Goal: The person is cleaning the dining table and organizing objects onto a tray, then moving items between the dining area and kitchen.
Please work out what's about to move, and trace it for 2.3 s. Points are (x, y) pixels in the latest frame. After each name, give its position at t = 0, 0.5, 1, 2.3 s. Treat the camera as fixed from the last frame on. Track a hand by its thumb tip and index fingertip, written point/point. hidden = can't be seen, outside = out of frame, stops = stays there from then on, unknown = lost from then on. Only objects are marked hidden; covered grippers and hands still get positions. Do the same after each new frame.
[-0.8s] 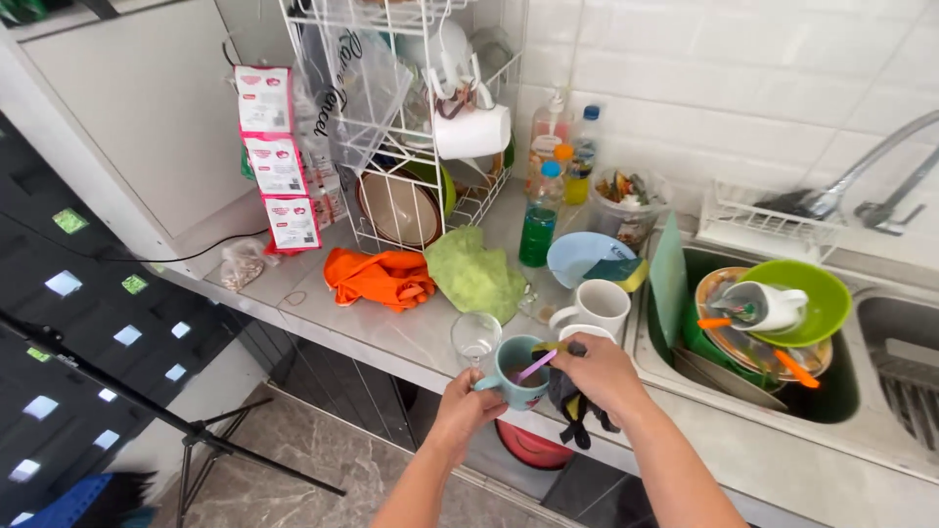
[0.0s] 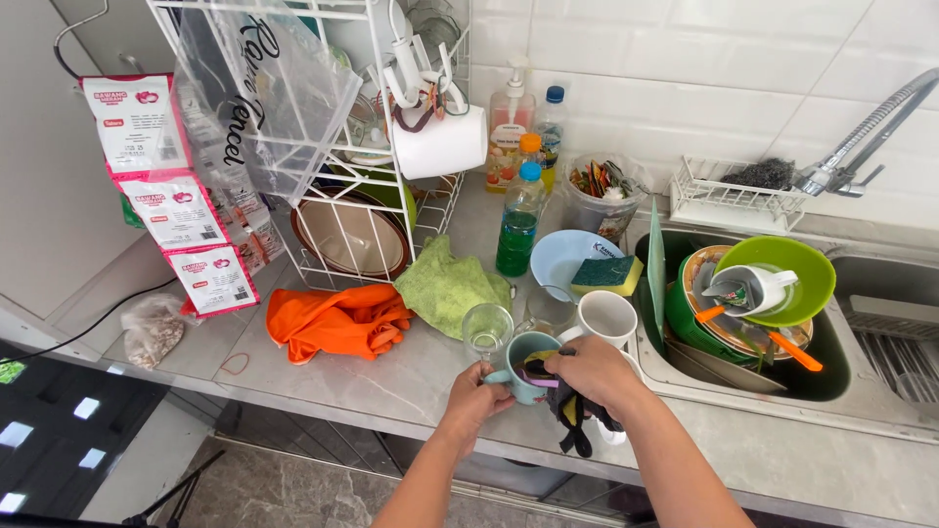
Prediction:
teal mug with pink spoon: (531, 365) (512, 342) (502, 347) (502, 347)
black and yellow cloth: (569, 406) (537, 377) (655, 383) (519, 323)
clear drinking glass: (487, 331) (481, 305) (476, 304) hidden
left hand: (506, 389)/(496, 381) (487, 357)/(482, 344) (475, 357)/(468, 336) (431, 370)/(412, 344)
right hand: (544, 363)/(551, 376) (520, 337)/(531, 347) (632, 335)/(646, 323) (494, 306)/(495, 289)

